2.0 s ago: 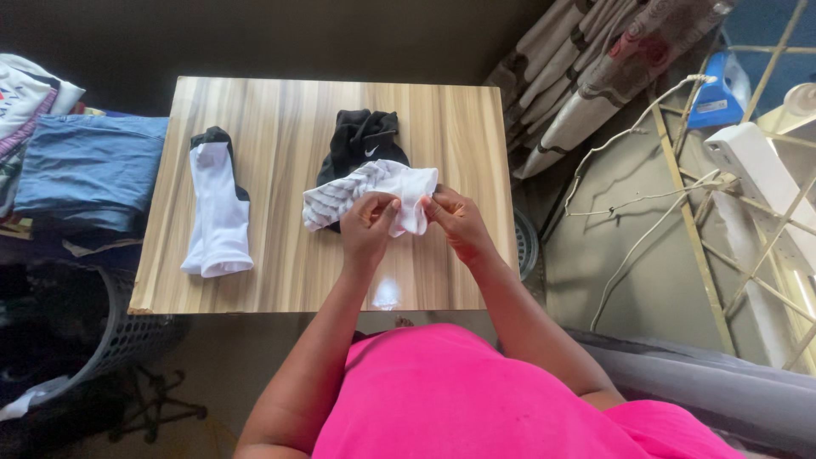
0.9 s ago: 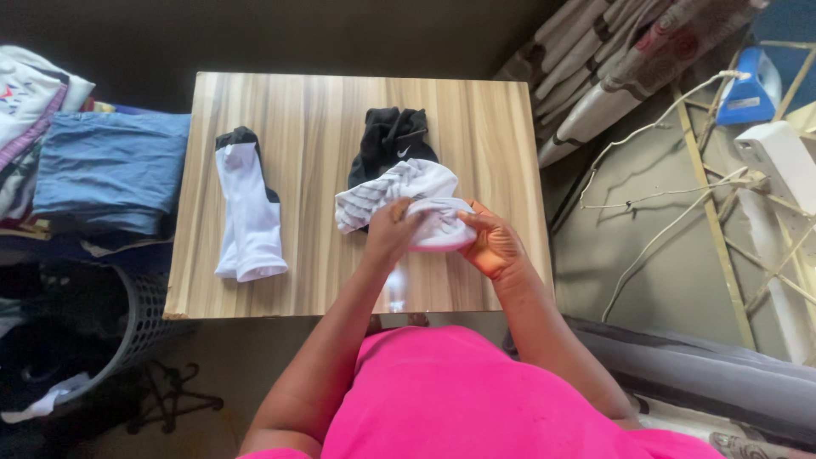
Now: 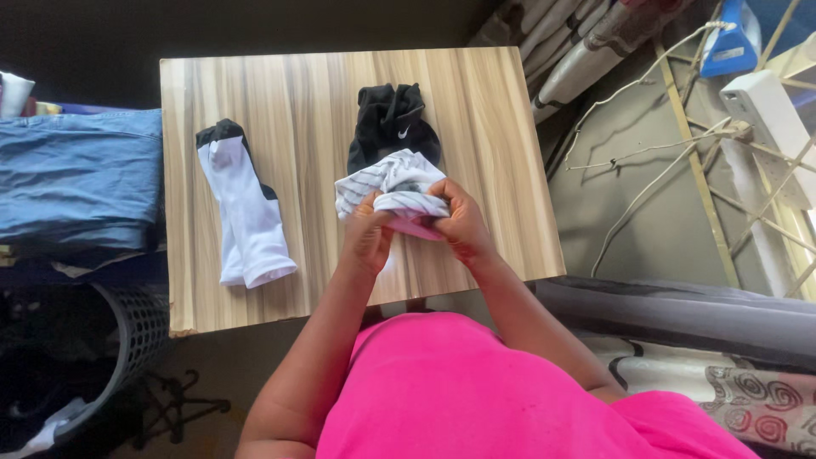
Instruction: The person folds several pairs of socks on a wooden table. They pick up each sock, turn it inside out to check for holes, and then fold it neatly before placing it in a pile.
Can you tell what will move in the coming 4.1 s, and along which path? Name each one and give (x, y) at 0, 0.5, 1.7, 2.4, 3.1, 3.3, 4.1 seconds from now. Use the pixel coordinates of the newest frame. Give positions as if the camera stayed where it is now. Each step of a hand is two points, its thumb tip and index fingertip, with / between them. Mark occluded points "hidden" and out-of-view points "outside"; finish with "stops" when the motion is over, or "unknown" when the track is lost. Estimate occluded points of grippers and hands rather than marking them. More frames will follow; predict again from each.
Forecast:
white sock with grey stripes: (412, 201) (442, 210) (458, 204) (447, 196) (435, 218) (444, 200) (400, 162)
left hand: (394, 209)/(390, 189) (425, 210)/(434, 199) (452, 213)/(446, 197) (426, 192)/(426, 181) (438, 179)/(443, 187) (398, 172)/(414, 169) (227, 118)/(242, 108)
right hand: (422, 220)/(420, 195) (450, 206)/(452, 193) (491, 200)/(479, 189) (474, 213)/(458, 190) (465, 225)/(419, 194) (511, 216)/(425, 179) (552, 175)/(555, 165)

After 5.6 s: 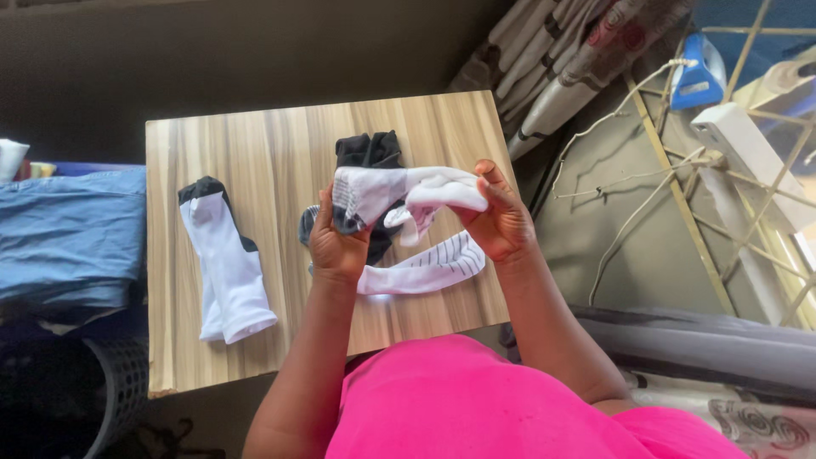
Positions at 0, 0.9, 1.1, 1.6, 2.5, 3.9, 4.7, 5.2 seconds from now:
white sock with grey stripes: (408, 194) (476, 191) (499, 189) (504, 208) (488, 203) (453, 239) (420, 231) (428, 234)
left hand: (320, 192)/(340, 179) (448, 205)/(431, 198) (481, 204)/(474, 202) (467, 204)/(479, 197) (464, 215)/(465, 197) (440, 248)/(440, 230) (404, 230)/(400, 222) (417, 232)/(410, 220)
right hand: (480, 180)/(480, 169) (475, 219)/(484, 214) (500, 210)/(511, 203) (520, 194)/(509, 197) (516, 188)/(499, 183) (455, 222)/(455, 215) (444, 227)/(439, 206) (443, 212)/(441, 205)

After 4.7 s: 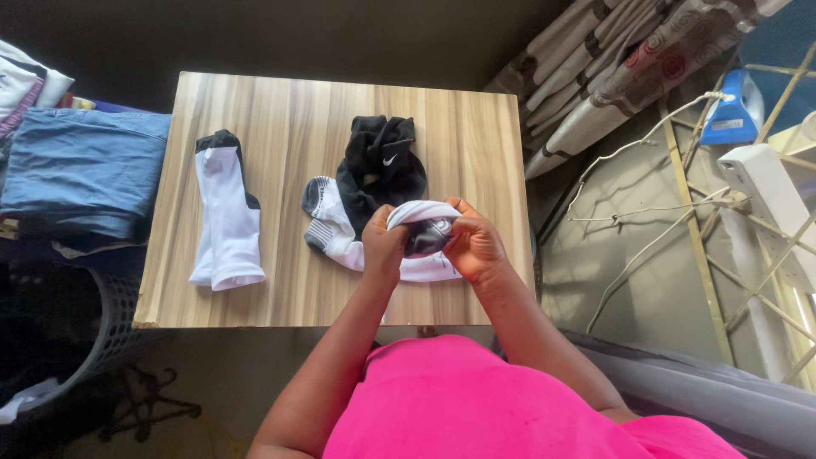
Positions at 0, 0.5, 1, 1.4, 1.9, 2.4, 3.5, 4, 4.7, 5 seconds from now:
white sock with grey stripes: (347, 252) (347, 252) (347, 252) (347, 252) (347, 252) (347, 252) (347, 252) (475, 222) (510, 250) (466, 251)
white sock with grey stripes: (423, 226) (430, 231) (466, 231) (444, 229) (426, 244) (409, 229) (319, 265) (332, 262) (364, 236) (342, 223)
left hand: (410, 224)/(407, 216) (421, 227)/(416, 214) (472, 258)/(474, 239) (424, 227)/(420, 219) (409, 228)/(421, 223) (364, 217)/(386, 220) (225, 184)/(237, 190) (271, 154)/(282, 162) (433, 276)/(425, 273) (406, 254)/(400, 244)
right hand: (448, 226)/(447, 205) (449, 211)/(450, 205) (473, 216)/(475, 208) (465, 235)/(452, 217) (434, 237)/(422, 223) (409, 277)/(390, 244) (377, 212)/(393, 206) (526, 192)/(521, 169) (525, 245)/(549, 209) (434, 279)/(430, 264)

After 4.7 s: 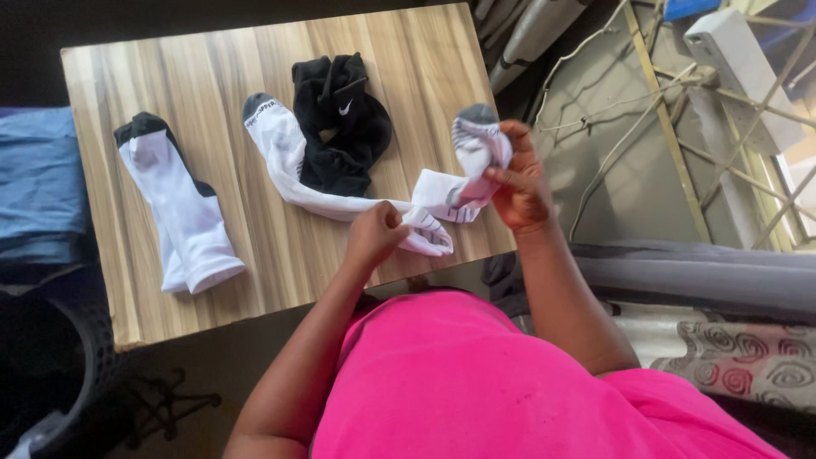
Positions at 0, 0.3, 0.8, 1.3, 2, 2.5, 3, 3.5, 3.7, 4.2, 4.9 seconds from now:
white sock with grey stripes: (472, 185) (432, 199) (406, 217) (398, 205) (395, 218) (421, 212) (424, 222) (417, 214) (413, 220) (386, 267) (347, 322)
white sock with grey stripes: (325, 201) (297, 193) (284, 199) (276, 193) (266, 194) (298, 183) (322, 182) (336, 196) (341, 191) (347, 206) (345, 191)
left hand: (405, 227)/(396, 226) (372, 210)/(365, 202) (337, 220)/(329, 215) (338, 225)/(334, 217) (329, 227)/(326, 219) (354, 227)/(317, 206) (360, 224)/(355, 220) (409, 257)/(410, 241) (395, 237)/(375, 223) (333, 216)/(338, 233) (337, 220)/(322, 211)
right hand: (487, 176)/(506, 133) (404, 231)/(397, 217) (379, 237)/(359, 220) (382, 198)/(371, 190) (348, 256)/(338, 241) (350, 239)/(330, 222) (352, 175)/(340, 172) (314, 209)/(317, 208) (313, 208)/(302, 198) (301, 240)/(282, 223) (302, 189)/(293, 183)

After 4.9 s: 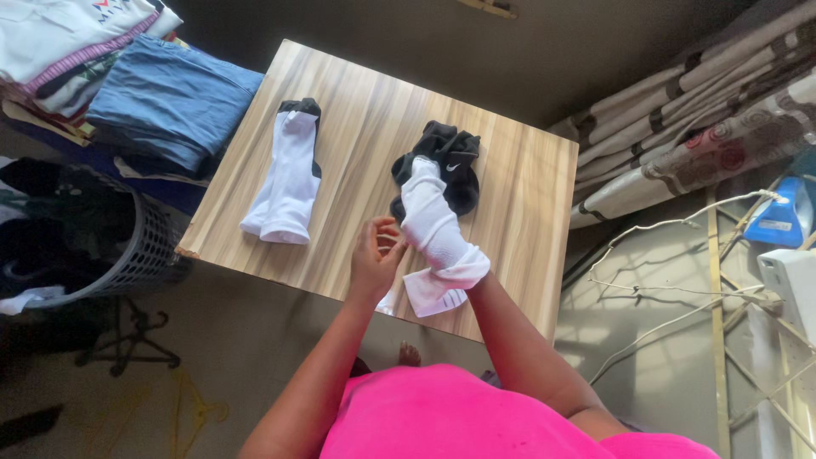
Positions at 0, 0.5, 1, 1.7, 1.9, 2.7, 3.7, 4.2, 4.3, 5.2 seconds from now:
white sock with grey stripes: (435, 223) (441, 235) (431, 234) (455, 241) (461, 245) (449, 237) (468, 219) (447, 229) (437, 232) (407, 208)
left hand: (405, 246)/(397, 233) (405, 246)/(404, 236) (398, 263)/(404, 255) (398, 221)/(394, 195) (401, 209)/(411, 210) (311, 147)/(310, 149) (402, 206)/(405, 195) (422, 214)/(415, 194) (421, 213)/(414, 195) (370, 219)/(356, 206)
right hand: (406, 204)/(400, 197) (429, 218)/(421, 216) (401, 202)/(396, 191) (402, 229)/(391, 226) (406, 227)/(400, 228) (530, 256)/(511, 239) (510, 258)/(508, 212) (517, 271)/(483, 240) (475, 254)/(454, 230) (493, 194)/(495, 186)

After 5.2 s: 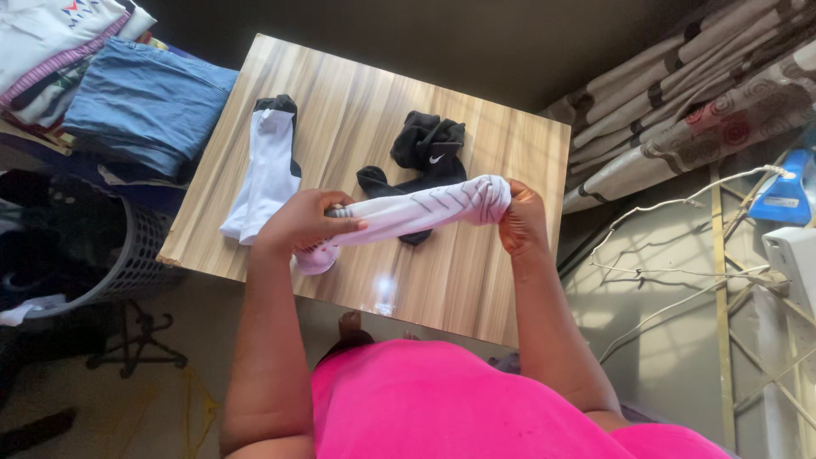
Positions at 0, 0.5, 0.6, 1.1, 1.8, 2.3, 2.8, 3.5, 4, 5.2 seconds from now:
white sock with grey stripes: (402, 213) (373, 211) (362, 205) (351, 168) (335, 197) stops
plain black ankle sock: (386, 190) (386, 190) (386, 190) (386, 190) (391, 198) (451, 214) (459, 249) (459, 249) (425, 234) (441, 253)
plain black ankle sock: hidden hidden hidden hidden (404, 133) (404, 133) (416, 144) (530, 144) (509, 249) (461, 270)
black sock with white Nike logo: (440, 152) (440, 152) (440, 152) (440, 152) (440, 152) (440, 152) (440, 152) (480, 177) (422, 157) (422, 157)
left hand: (364, 229)/(349, 215) (328, 234)/(333, 218) (309, 230)/(320, 208) (240, 161)/(256, 141) (359, 171)/(364, 151) (407, 213)/(408, 204) (425, 184)/(410, 140) (489, 164)/(494, 122) (453, 273)/(443, 249) (434, 227)/(436, 230)
right hand: (488, 190)/(489, 182) (494, 152)/(493, 152) (483, 146)/(483, 148) (505, 139)/(510, 144) (417, 220)/(425, 205) (506, 211)/(514, 210) (510, 243)/(513, 236) (534, 194)/(500, 192) (507, 231)/(498, 234) (458, 266)/(458, 250)

